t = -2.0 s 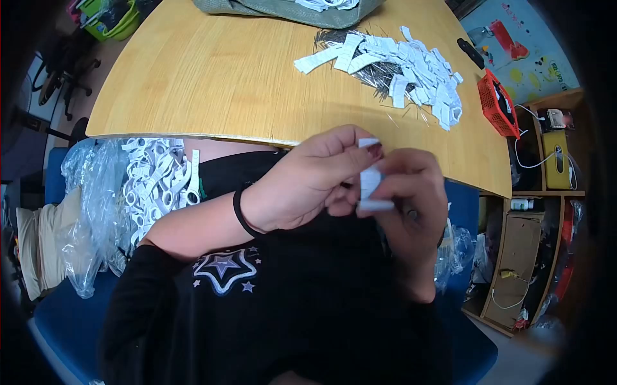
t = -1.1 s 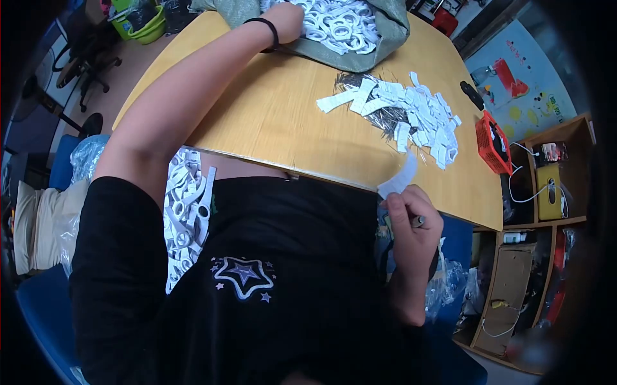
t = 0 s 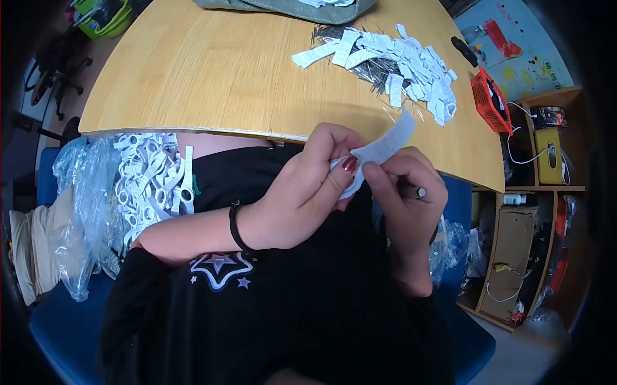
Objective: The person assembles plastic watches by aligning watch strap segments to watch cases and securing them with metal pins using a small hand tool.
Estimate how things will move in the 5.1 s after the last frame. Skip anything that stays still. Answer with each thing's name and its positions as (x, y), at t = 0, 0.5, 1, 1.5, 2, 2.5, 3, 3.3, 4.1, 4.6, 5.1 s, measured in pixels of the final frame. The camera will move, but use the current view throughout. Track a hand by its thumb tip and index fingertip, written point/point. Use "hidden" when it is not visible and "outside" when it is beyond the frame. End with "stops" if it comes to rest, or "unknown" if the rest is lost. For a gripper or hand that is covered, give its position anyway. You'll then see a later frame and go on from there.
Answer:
small metal hand tool: (416, 193) (414, 163) (421, 180) (413, 190) (416, 189) (417, 180) (440, 146) (414, 97) (429, 177) (424, 183) (417, 188)
white ring-shaped watch case: (347, 177) (333, 174) (338, 175) (338, 176) (354, 173) (351, 174) (356, 206) (349, 167) (334, 161) (354, 175) (351, 180)
white watch strap segment: (388, 141) (362, 124) (363, 120) (363, 122) (391, 132) (363, 138) (393, 224) (372, 223) (296, 219) (302, 216) (308, 214)
white watch strap segment: (394, 90) (394, 90) (394, 90) (394, 90) (394, 90) (394, 90) (394, 90) (399, 82) (384, 145) (396, 134) (409, 158)
thin metal pin: hidden hidden (385, 157) (365, 163) hidden hidden hidden hidden hidden hidden hidden
left hand: (352, 159)/(354, 154) (338, 145)/(340, 156) (340, 142)/(347, 158) (340, 150)/(358, 150) (355, 168)/(358, 158) (357, 149)/(343, 170) (362, 209)/(368, 187) (357, 169)/(365, 151) (367, 161)/(368, 170) (362, 165)/(364, 157) (359, 167)/(363, 163)
right hand: (366, 168)/(375, 170) (384, 155)/(400, 128) (393, 166)/(400, 156) (363, 171)/(369, 162) (366, 179)/(380, 162) (534, 210)/(485, 235) (465, 95)/(449, 116) (401, 91)/(415, 95) (379, 175)/(391, 156) (378, 158)/(391, 164) (373, 179)/(381, 164)

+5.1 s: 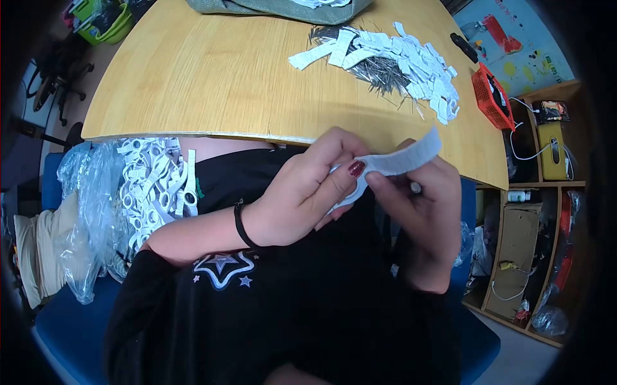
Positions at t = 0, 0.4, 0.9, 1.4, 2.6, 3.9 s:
small metal hand tool: (415, 188) (406, 184) (396, 180) (428, 178) (420, 197) (414, 175)
white ring-shaped watch case: (349, 181) (337, 168) (336, 166) (339, 167) (349, 181) (345, 174)
white watch strap segment: (306, 215) (310, 213) (305, 213) (301, 218) (308, 235) hidden
white watch strap segment: (407, 157) (362, 122) (357, 114) (362, 116) (381, 136) (374, 131)
thin metal pin: hidden hidden hidden (368, 152) (373, 176) hidden
left hand: (356, 168)/(361, 163) (338, 146)/(349, 144) (336, 141)/(354, 135) (339, 138)/(362, 146) (352, 174)/(364, 167) (352, 165)/(358, 161)
right hand: (371, 179)/(379, 164) (394, 113)/(394, 105) (370, 156)/(374, 143) (380, 159)/(392, 159) (373, 180)/(384, 192) (365, 166)/(375, 160)

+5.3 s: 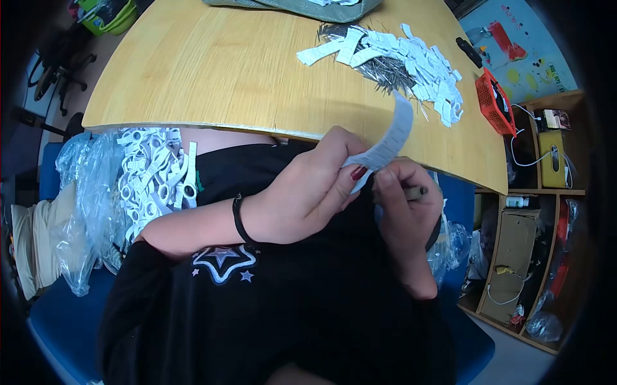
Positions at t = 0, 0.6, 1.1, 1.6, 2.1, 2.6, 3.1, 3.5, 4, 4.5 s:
small metal hand tool: (415, 193) (415, 186) (415, 194) (413, 189) (408, 179) (431, 153) (415, 184) (404, 180) (426, 177) hidden
white ring-shaped watch case: (357, 174) (355, 171) (348, 171) (352, 172) (347, 175) (348, 168) (352, 171) (348, 167) stops
white watch strap segment: (394, 132) (388, 125) (378, 120) (387, 125) (377, 135) (391, 111) stops
left hand: (361, 171)/(360, 164) (358, 167)/(358, 162) (354, 166)/(363, 159) (355, 165)/(357, 162) (353, 164)/(357, 158) (350, 164)/(353, 151) (349, 179)/(354, 158) (349, 180)/(348, 155) (351, 179)/(350, 152) (351, 178)/(349, 158)
right hand: (379, 174)/(379, 180) (379, 168)/(378, 172) (374, 170)/(384, 172) (377, 167)/(379, 174) (362, 164)/(375, 164) (391, 137)/(396, 137) (374, 172)/(376, 164) (381, 162)/(387, 149) (370, 176)/(385, 162) (379, 170)/(382, 177)

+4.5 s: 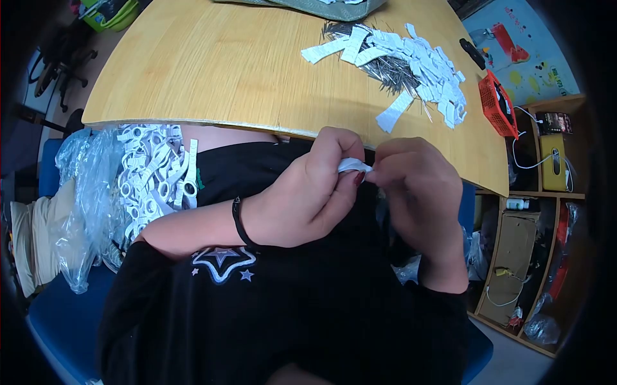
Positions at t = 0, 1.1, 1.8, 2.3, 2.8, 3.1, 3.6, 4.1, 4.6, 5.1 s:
small metal hand tool: hidden (453, 175) (435, 183) (422, 189) (428, 198) (425, 193) (419, 207) (412, 229) (415, 220) (418, 178)
white ring-shaped watch case: (353, 167) (339, 160) (354, 175) (353, 178) (351, 170) (352, 173) (350, 174) (352, 180) (353, 182) (354, 176)
white watch strap segment: hidden (319, 206) (324, 216) (324, 216) (324, 215) (332, 215) (325, 216) (318, 222) (326, 224) (312, 221)
white watch strap segment: (395, 112) (395, 112) (378, 144) (393, 135) (377, 124) (380, 121) (380, 129) (381, 136) (390, 136) (388, 135)
thin metal pin: hidden (370, 158) hidden hidden (375, 166) (374, 166) (374, 170) (377, 177) hidden hidden
left hand: (355, 178)/(354, 159) (346, 151)/(346, 138) (366, 164)/(374, 168) (359, 164)/(361, 167) (355, 150)/(359, 150) (356, 163)/(359, 161) (358, 165)/(358, 164) (359, 167)/(367, 163) (361, 177)/(365, 172) (363, 146)/(352, 176)
right hand: (384, 171)/(387, 178) (415, 149)/(424, 143) (382, 177)/(388, 164) (372, 170)/(381, 163) (385, 179)/(395, 176) (383, 176)/(389, 178) (379, 177)/(390, 176) (381, 184)/(393, 182) (380, 183)/(386, 185) (541, 196)/(493, 209)

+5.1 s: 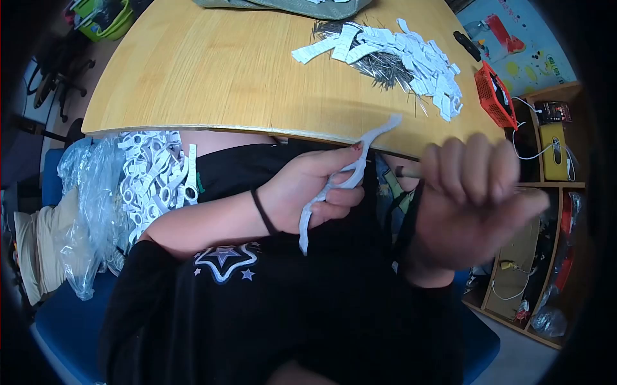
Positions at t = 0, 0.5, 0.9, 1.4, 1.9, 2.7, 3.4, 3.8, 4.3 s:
small metal hand tool: (409, 171) (380, 146) (465, 152) (464, 122) (475, 135) (415, 176) (404, 196) (443, 149) (439, 189)
white ring-shaped watch case: (348, 173) (350, 165) (237, 219) hidden hidden (240, 85) (327, 174) (333, 181) (340, 176)
white watch strap segment: (308, 219) (308, 212) (205, 218) hidden hidden hidden hidden hidden hidden
white watch strap segment: (380, 130) (377, 130) (297, 224) hidden hidden hidden hidden hidden hidden
white ring-shaped watch case: hidden hidden hidden hidden hidden (240, 85) (327, 174) (333, 181) (340, 176)
white watch strap segment: hidden hidden (450, 106) (451, 104) (453, 114) (444, 79) (385, 158) (355, 133) (363, 126)
left hand: (356, 142)/(345, 173) (358, 133)/(359, 158) (287, 192)/(268, 201) outside outside (242, 43)/(258, 59) (335, 162)/(339, 148) (336, 156)/(344, 161) (342, 150)/(364, 144)
right hand: (539, 184)/(489, 199) (477, 130)/(445, 174) (508, 119)/(484, 137) (447, 114)/(462, 108) (452, 122)/(459, 122) (467, 119)/(444, 106) (351, 174)/(361, 164) (400, 138)/(411, 123) (401, 162)/(412, 159)

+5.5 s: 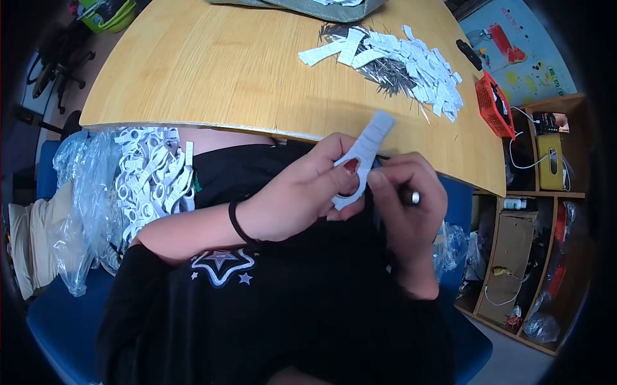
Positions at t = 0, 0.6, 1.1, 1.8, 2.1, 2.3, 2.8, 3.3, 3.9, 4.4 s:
small metal hand tool: (412, 197) (378, 153) (410, 162) (453, 176) (455, 196) (456, 166) (417, 192) hidden hidden (424, 187)
white ring-shaped watch case: (349, 183) (351, 168) (324, 161) (337, 172) (339, 179) (323, 153) (346, 172) (340, 173) (340, 165) (336, 164)
white ring-shaped watch case: (349, 183) (351, 168) (324, 161) (337, 172) (339, 179) (323, 153) (346, 172) (340, 173) (340, 165) (336, 164)
white watch strap segment: (372, 136) (378, 129) (347, 158) (291, 210) (293, 217) (298, 200) (305, 204) (313, 207) (306, 209) (298, 211)
white watch strap segment: (366, 57) (366, 57) (366, 56) (402, 165) (391, 183) (379, 124) (393, 145) (375, 126) (364, 114) (362, 113)
left hand: (357, 171)/(369, 163) (359, 147)/(350, 163) (340, 163)/(346, 153) (355, 165)/(379, 168) (362, 183)/(370, 189) (348, 141)/(346, 147) (350, 162)/(354, 162) (341, 148)/(345, 156) (341, 136)/(358, 139) (340, 135)/(356, 148)
right hand: (373, 180)/(385, 168) (492, 151)/(457, 185) (370, 65)/(369, 47) (408, 158)/(401, 153) (410, 172)/(409, 162) (411, 134)/(423, 125) (369, 166)/(383, 172) (405, 132)/(415, 118) (389, 164)/(399, 149) (374, 165)/(377, 147)

